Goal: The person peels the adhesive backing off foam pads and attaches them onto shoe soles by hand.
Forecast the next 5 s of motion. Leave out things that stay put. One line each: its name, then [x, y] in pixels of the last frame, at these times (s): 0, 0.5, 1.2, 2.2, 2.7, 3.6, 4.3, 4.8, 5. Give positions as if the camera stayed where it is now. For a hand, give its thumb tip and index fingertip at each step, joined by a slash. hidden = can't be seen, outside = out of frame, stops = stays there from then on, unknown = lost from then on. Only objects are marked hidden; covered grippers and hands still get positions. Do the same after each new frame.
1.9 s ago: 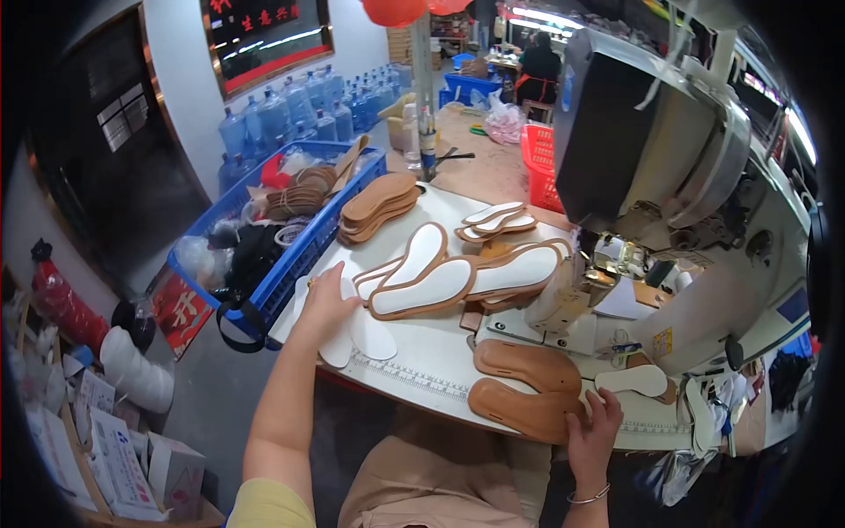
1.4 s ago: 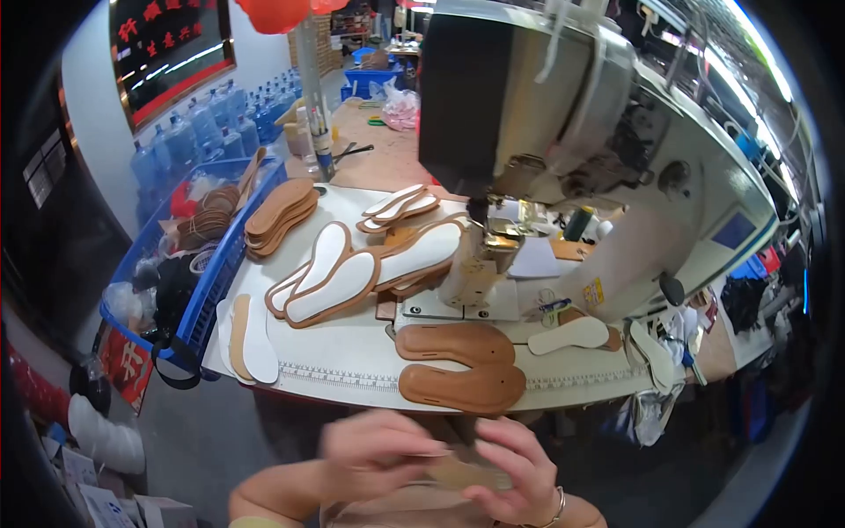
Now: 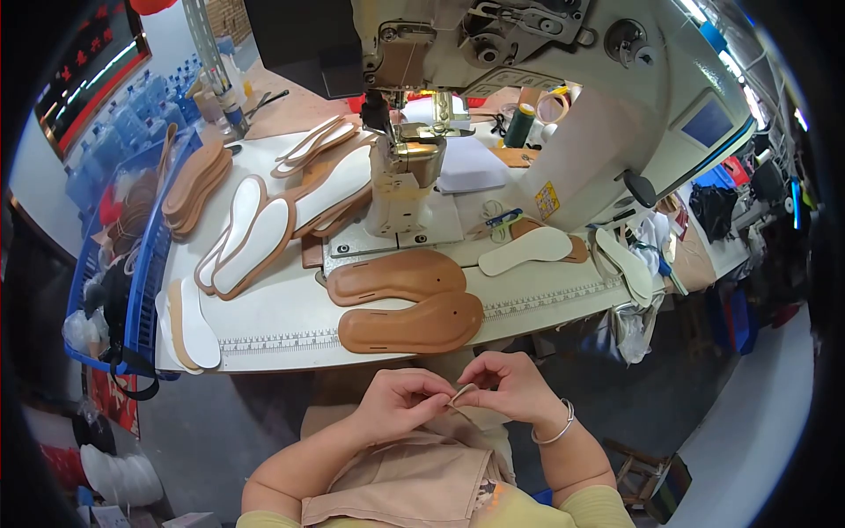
white foam pad: [461, 397] [446, 401] [488, 456] [463, 373] [468, 394] [418, 328] [399, 331] [404, 331] [413, 335]
brown shoe sole: [411, 326] [411, 326] [411, 326] [411, 326] [411, 326] [418, 330] [413, 335] [412, 335] [420, 340]
left hand: [443, 399]/[453, 394] [446, 388]/[448, 394] [470, 453]/[487, 426] [449, 388]/[452, 374] [441, 384]/[438, 381] [361, 377]/[362, 357] [358, 379]/[362, 360] [364, 371]/[359, 354] [367, 368]/[362, 352]
right hand: [458, 403]/[462, 385] [457, 407]/[454, 398] [487, 395]/[474, 395] [469, 386]/[458, 366] [500, 390]/[493, 367] [389, 327]/[395, 327] [367, 328]/[378, 330] [385, 342]/[383, 329] [403, 342]/[393, 320]

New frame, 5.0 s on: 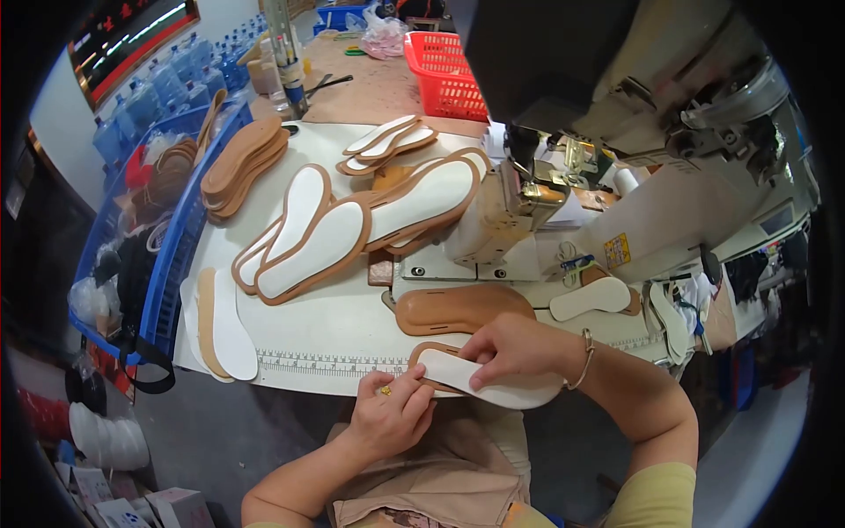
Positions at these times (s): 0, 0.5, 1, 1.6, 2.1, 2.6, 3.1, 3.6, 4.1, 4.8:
white foam pad: [486, 378] [486, 370] [484, 369] [484, 366] [484, 368] [482, 374] [483, 371] [478, 375] [493, 394] [414, 205]
brown shoe sole: [481, 376] [481, 372] [479, 370] [477, 367] [479, 369] [480, 375] [481, 372] [478, 376] [491, 398] [414, 211]
brown sole with white pad: [314, 251] [314, 251] [314, 251] [314, 251] [314, 251] [314, 251] [314, 251] [314, 251] [314, 251] [283, 204]
tan backing paper: hidden hidden hidden [583, 366] [587, 456] hidden hidden hidden hidden hidden
left hand: [429, 404]/[430, 389] [441, 409]/[444, 377] [484, 424]/[488, 376] [489, 418]/[516, 381] [488, 419]/[523, 378] [490, 419]/[505, 385] [489, 419]/[506, 384] [488, 411]/[506, 384] [456, 408]/[477, 382] [287, 246]/[260, 195]
right hand: [477, 385]/[464, 358] [527, 370]/[533, 364] [523, 372]/[529, 360] [610, 355]/[611, 350] [574, 391]/[581, 371] [530, 384]/[541, 377] [541, 359]/[547, 357] [511, 396]/[520, 361] [512, 422]/[536, 381] [569, 363]/[573, 351]

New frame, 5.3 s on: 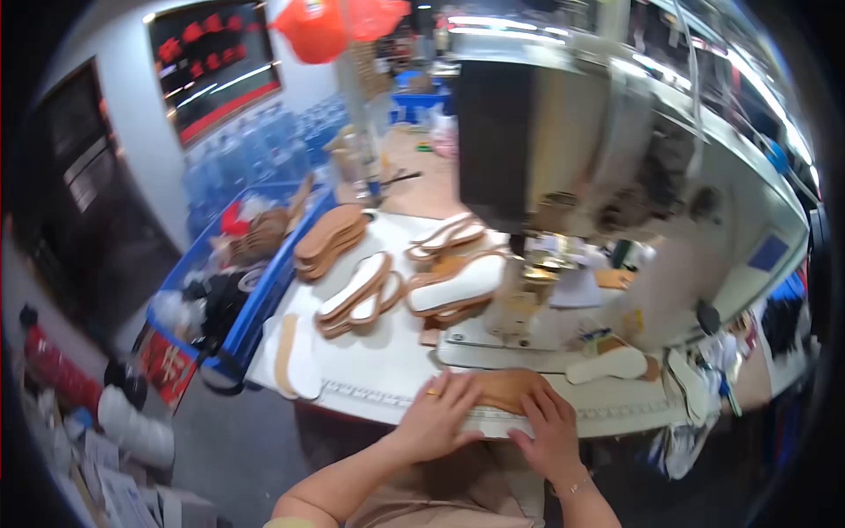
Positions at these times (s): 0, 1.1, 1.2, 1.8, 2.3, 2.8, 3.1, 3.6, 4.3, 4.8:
brown shoe sole: [494, 389] [494, 410] [495, 409] [483, 385] stops
white foam pad: [305, 359] [528, 473] [545, 474] [520, 431] [526, 426] [551, 389] [596, 486] [576, 447] [557, 477] [539, 484]
brown shoe sole: hidden hidden hidden hidden hidden [525, 425] [543, 471] [519, 419] stops
small stack of brown soles: [329, 234] [329, 234] [329, 234] [337, 225] [372, 285] [497, 422] [452, 389] [488, 361] stops
left hand: [479, 436]/[476, 387] [491, 481]/[491, 461] [476, 445]/[477, 423] [338, 254]/[315, 231] [369, 330]/[387, 302] [487, 471]/[502, 444] [456, 432]/[450, 392] [459, 372]/[469, 349] [538, 463]/[545, 464] [529, 483]/[530, 486]
right hand: [510, 436]/[526, 399] [523, 462]/[516, 459] [536, 462]/[535, 455] [507, 400]/[502, 387] [528, 397]/[526, 377] [541, 423]/[569, 399] [591, 476]/[610, 462] [580, 415]/[577, 411] [543, 472]/[541, 480] [533, 493]/[538, 496]

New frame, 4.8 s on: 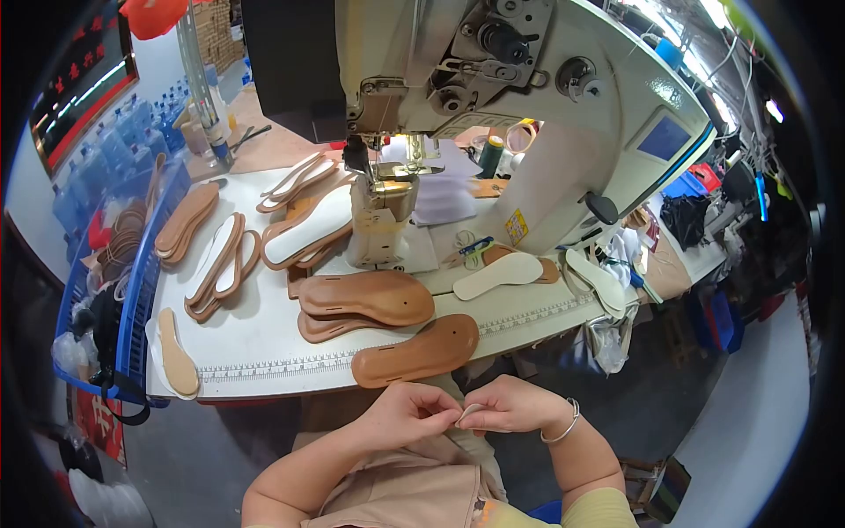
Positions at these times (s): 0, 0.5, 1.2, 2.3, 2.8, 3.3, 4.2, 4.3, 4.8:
white foam pad: [469, 413] [468, 413] [464, 414] [442, 418] [439, 431] [407, 403] [407, 361] stops
left hand: [452, 418]/[456, 420] [452, 415]/[457, 419] [449, 415]/[449, 418] [425, 436]/[413, 426] [426, 441]/[422, 434] [388, 418]/[371, 404] [367, 400]/[369, 388] stops
right hand: [462, 427]/[469, 429] [463, 425]/[470, 424] [460, 429]/[467, 423] [450, 432]/[442, 372] [438, 437]/[423, 383] [443, 386]/[432, 383] [405, 357]/[401, 355] [406, 358]/[402, 356] [410, 355]/[408, 354]

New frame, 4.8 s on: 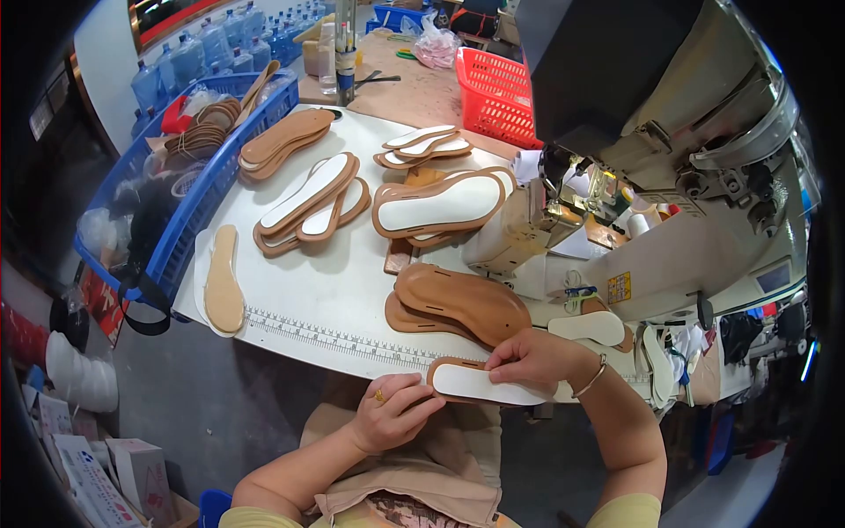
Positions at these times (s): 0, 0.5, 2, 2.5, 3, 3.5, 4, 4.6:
white foam pad: [491, 385] [492, 385] [492, 383] [493, 380] [494, 377] [492, 375] [489, 376] [441, 315]
brown shoe sole: [483, 379] [484, 379] [488, 381] [490, 378] [493, 377] [490, 376] [490, 376] [440, 319]
tan backing paper: hidden hidden hidden hidden hidden [586, 370] [569, 422] hidden
left hand: [429, 408]/[440, 399] [427, 408]/[440, 399] [427, 408]/[447, 385] [428, 408]/[447, 384] [461, 419]/[472, 384] [491, 420]/[509, 383] [515, 399]/[544, 375] [445, 346]/[484, 319]
right hand: [494, 381]/[488, 376] [494, 379]/[490, 375] [506, 377]/[504, 371] [543, 370]/[546, 370] [539, 370]/[543, 369] [616, 358]/[620, 362] [607, 416]/[617, 406] [556, 383]/[559, 378]

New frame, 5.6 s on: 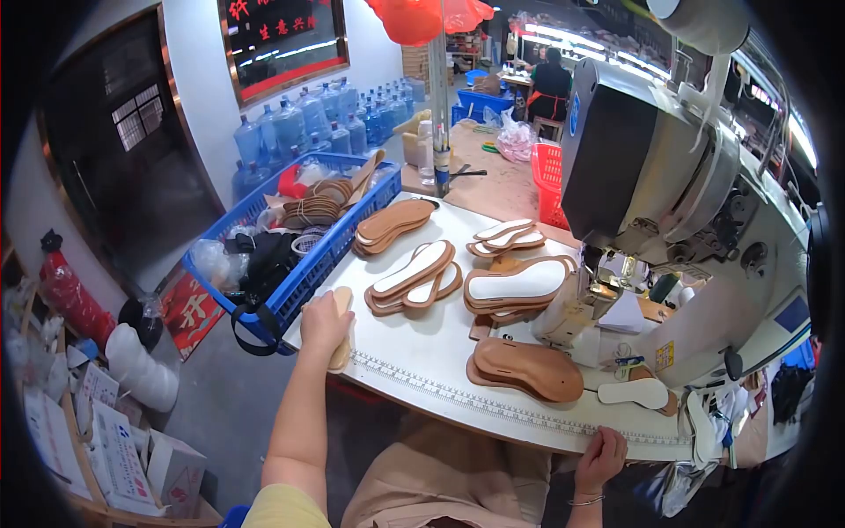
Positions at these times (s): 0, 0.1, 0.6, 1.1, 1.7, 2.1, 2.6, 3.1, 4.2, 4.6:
tan-backed foam pad: [339, 327] [341, 327] [362, 332] [385, 335] stops
white foam pad: hidden hidden hidden [330, 296] [520, 429] [381, 347] [394, 352] stops
white foam pad: [634, 393] [634, 393] [634, 393] [634, 393] [634, 393] [640, 400] [561, 462] [550, 477] [595, 495] [592, 481]
left hand: [351, 316]/[332, 299] [352, 308]/[336, 292] [351, 297]/[345, 288] [329, 288]/[330, 279] [515, 436]/[528, 414] [377, 319]/[381, 307] [553, 456]/[558, 453] [541, 472]/[541, 474] [519, 384]/[529, 341] [516, 387]/[525, 344]
right hand: [600, 436]/[601, 430] [600, 437]/[602, 431] [618, 427]/[622, 421] [610, 398]/[615, 388] [541, 422]/[556, 403] [612, 397]/[611, 384] [562, 460]/[565, 456] [543, 480]/[550, 472] [606, 474]/[643, 432] [603, 473]/[629, 430]

